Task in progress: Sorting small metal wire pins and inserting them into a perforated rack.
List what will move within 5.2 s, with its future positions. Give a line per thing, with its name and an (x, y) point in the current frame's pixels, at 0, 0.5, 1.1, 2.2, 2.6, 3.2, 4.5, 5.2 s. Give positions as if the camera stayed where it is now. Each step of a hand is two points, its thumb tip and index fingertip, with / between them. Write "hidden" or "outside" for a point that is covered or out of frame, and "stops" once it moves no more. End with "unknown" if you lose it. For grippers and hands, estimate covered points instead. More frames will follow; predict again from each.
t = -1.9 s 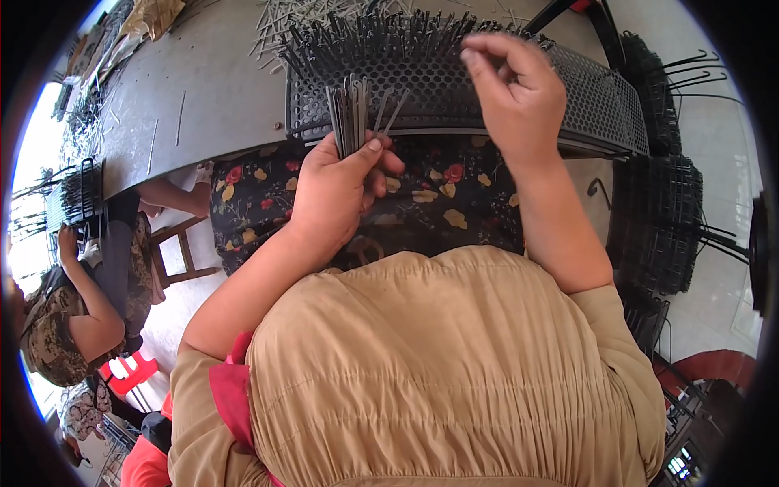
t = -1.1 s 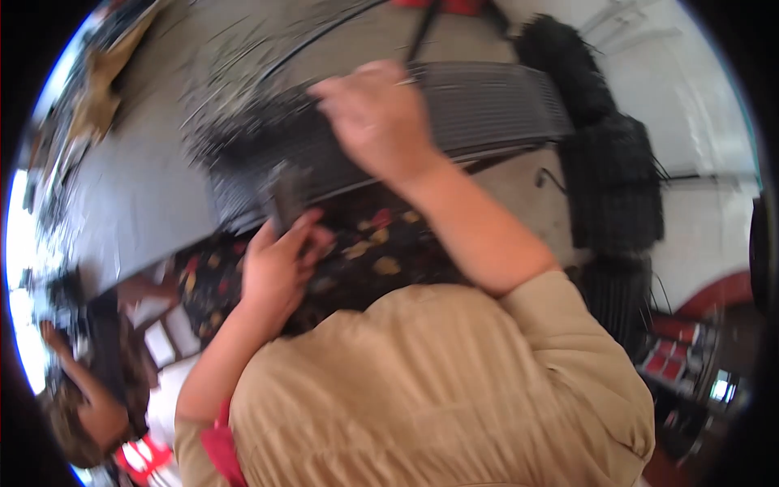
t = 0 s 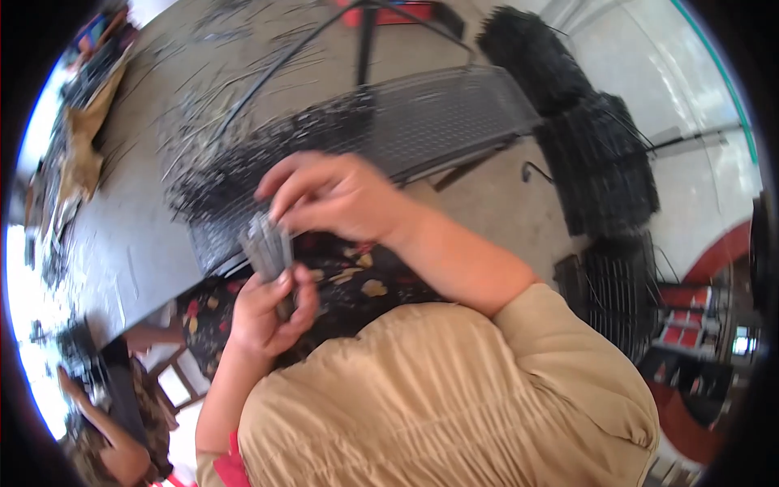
bundle of metal wire pins: (269, 253) (279, 239) (272, 231) (272, 229) (280, 236) (278, 237) (273, 243) (286, 228)
single metal wire pin: hidden (305, 222) (306, 202) hidden hidden hidden hidden hidden
single metal wire pin: hidden hidden (293, 209) (313, 173) (324, 108) hidden hidden hidden
single metal wire pin: hidden hidden hidden hidden hidden hidden (292, 225) (336, 154)
left hand: (282, 272)/(302, 275) (297, 251)/(306, 247) (293, 245)/(301, 236) (294, 243)/(301, 236) (298, 249)/(306, 243) (296, 251)/(304, 245) (295, 253)/(305, 248) (303, 244)/(314, 242)
right hand: (286, 221)/(279, 212) (302, 119)/(305, 116) (309, 162)/(315, 136) (326, 139)/(337, 110) (326, 110)/(337, 93) (314, 131)/(310, 119) (345, 113)/(342, 100) (347, 118)/(352, 99)

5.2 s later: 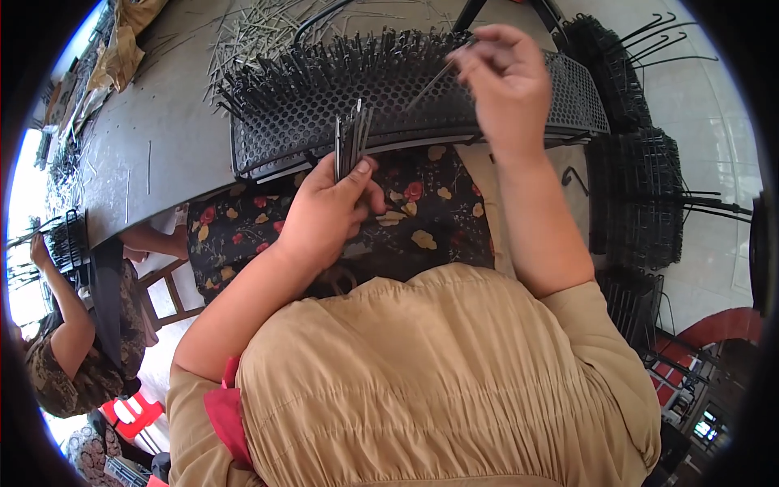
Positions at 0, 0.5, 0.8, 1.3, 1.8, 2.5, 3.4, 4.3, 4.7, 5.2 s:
bundle of metal wire pins: (351, 144) (330, 148) (330, 155) (335, 151) (348, 162) (346, 156) (347, 155) (326, 153) (325, 161) (356, 160)
single metal wire pin: hidden hidden hidden hidden (474, 89) (454, 40) hidden hidden hidden hidden
single metal wire pin: hidden hidden hidden hidden (412, 158) (409, 153) (497, 50) hidden hidden hidden
left hand: (366, 165)/(376, 168) (349, 170)/(357, 164) (352, 165)/(361, 162) (356, 167)/(362, 163) (373, 180)/(374, 179) (373, 173)/(375, 173) (372, 173)/(377, 173) (349, 166)/(356, 168) (348, 175)/(349, 179) (375, 184)/(378, 182)
right hand: (457, 54)/(467, 38) (436, 61)/(438, 56) (368, 144)/(371, 130) (381, 134)/(389, 131) (498, 67)/(525, 51) (459, 42)/(463, 23) (485, 51)/(513, 43) (378, 142)/(381, 138) (409, 109)/(434, 77) (488, 53)/(516, 46)

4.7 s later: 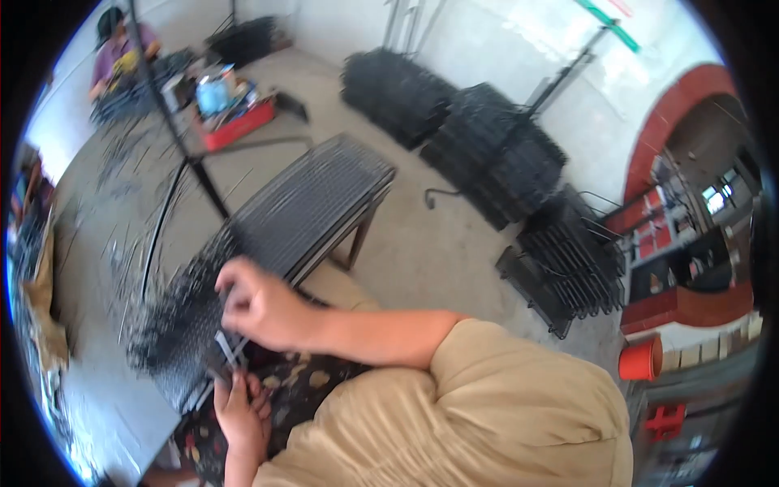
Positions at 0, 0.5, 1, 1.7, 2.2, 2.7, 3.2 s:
bundle of metal wire pins: (220, 368) (238, 353) (221, 359) (184, 417) (181, 413) (185, 412) (185, 419)
single metal wire pin: hidden (256, 335) (234, 341) hidden hidden hidden hidden
single metal wire pin: hidden hidden hidden (189, 397) (144, 344) hidden hidden
left hand: (239, 368)/(242, 369) (259, 362)/(260, 359) (242, 366)/(243, 362) (200, 416)/(201, 413) (195, 411)/(200, 407) (200, 411)/(206, 406) (195, 420)/(204, 413)
right hand: (233, 310)/(229, 279) (253, 222)/(260, 204) (230, 317)/(221, 300) (144, 357)/(130, 359) (149, 351)/(140, 336) (144, 351)/(136, 351) (173, 402)/(165, 396)

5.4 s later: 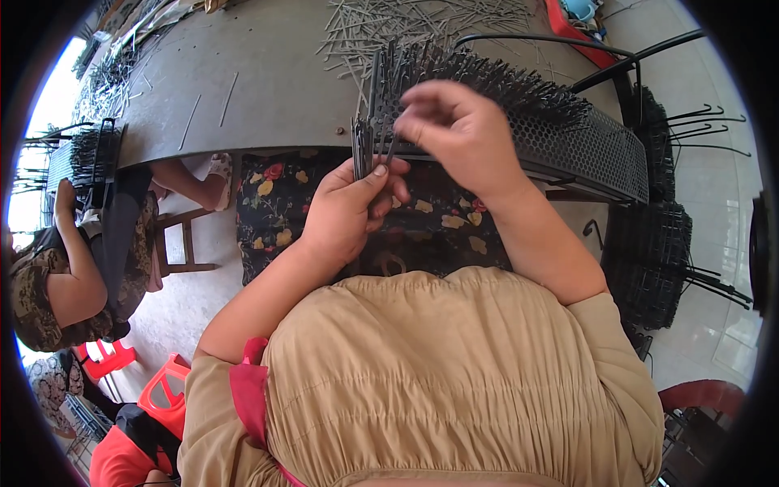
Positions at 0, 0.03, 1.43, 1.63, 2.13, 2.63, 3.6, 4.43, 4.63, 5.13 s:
bundle of metal wire pins: (363, 151) (365, 151) (373, 155) (375, 155) (382, 154) (391, 157) (383, 156) (381, 155) stops
few metal wire pins: hidden hidden hidden hidden hidden (427, 137) (470, 60) (466, 60) (472, 58) (472, 67)
left hand: (381, 168)/(397, 169) (383, 167)/(400, 168) (389, 174)/(403, 175) (390, 173)/(403, 176) (399, 173)/(417, 174) (407, 170)/(420, 174) (401, 172)/(411, 175) unknown
right hand: (406, 122)/(409, 113) (406, 123)/(408, 115) (443, 67)/(440, 59) (437, 69)/(433, 58) (407, 137)/(399, 101) (421, 137)/(417, 114) (481, 60)/(485, 44) (475, 57)/(475, 38) (482, 57)/(482, 37) (478, 61)/(483, 47)

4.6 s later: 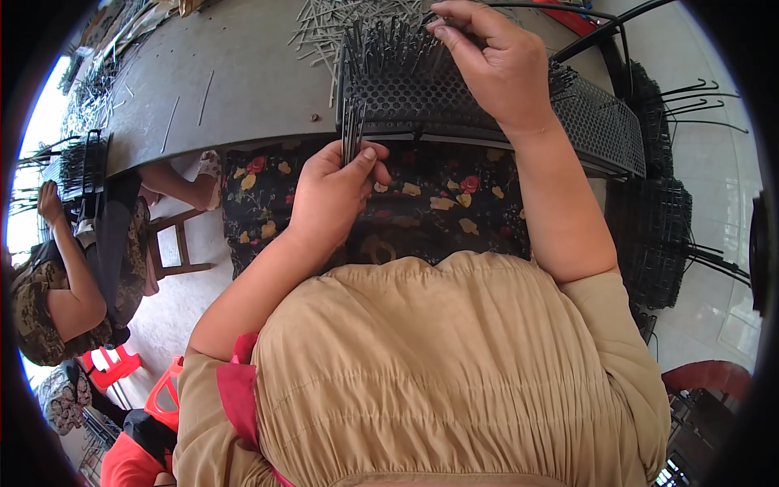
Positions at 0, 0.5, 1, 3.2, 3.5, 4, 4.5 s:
bundle of metal wire pins: (352, 136) (348, 133) (350, 132) (366, 131) (369, 131) (376, 128) (384, 128)
few metal wire pins: (433, 27) (436, 36) (446, 41) hidden hidden hidden hidden
left hand: (369, 149)/(382, 154) (368, 147)/(380, 150) (369, 147)/(381, 149) (376, 147)/(393, 153) (378, 145)/(396, 151) (381, 144)/(395, 152) (387, 147)/(399, 148)
right hand: (444, 24)/(443, 4) (442, 29)/(445, 15) (458, 34)/(455, 23) (456, 69)/(442, 54) (448, 73)/(437, 58) (445, 61)/(447, 54) (458, 66)/(452, 54)

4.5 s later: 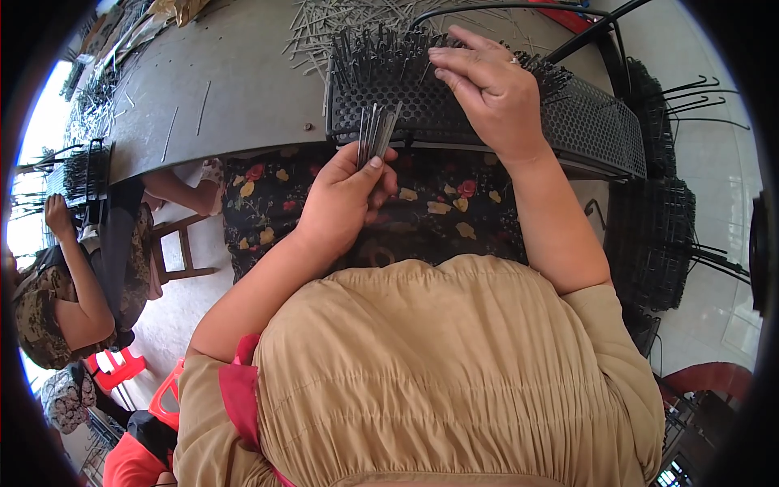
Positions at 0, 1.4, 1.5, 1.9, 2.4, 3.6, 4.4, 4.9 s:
bundle of metal wire pins: (374, 138) (395, 127) (393, 127) (393, 134) (389, 128) (396, 137) (416, 138) (392, 142)
few metal wire pins: hidden (434, 125) (456, 109) (497, 70) (493, 55) hidden hidden hidden
few metal wire pins: hidden hidden hidden hidden hidden hidden (439, 123) (470, 109)
left hand: (377, 156)/(389, 156) (405, 147)/(417, 148) (401, 146)/(413, 148) (399, 151)/(409, 157) (395, 149)/(405, 156) (399, 157)/(406, 162) (419, 156)/(430, 161) (403, 166)/(416, 165)
right hand: (446, 72)/(438, 60) (459, 93)/(455, 86) (492, 68)/(488, 62) (526, 60)/(530, 53) (505, 49)/(508, 40) (461, 76)/(456, 60) (438, 130)/(437, 125) (497, 89)/(498, 76)

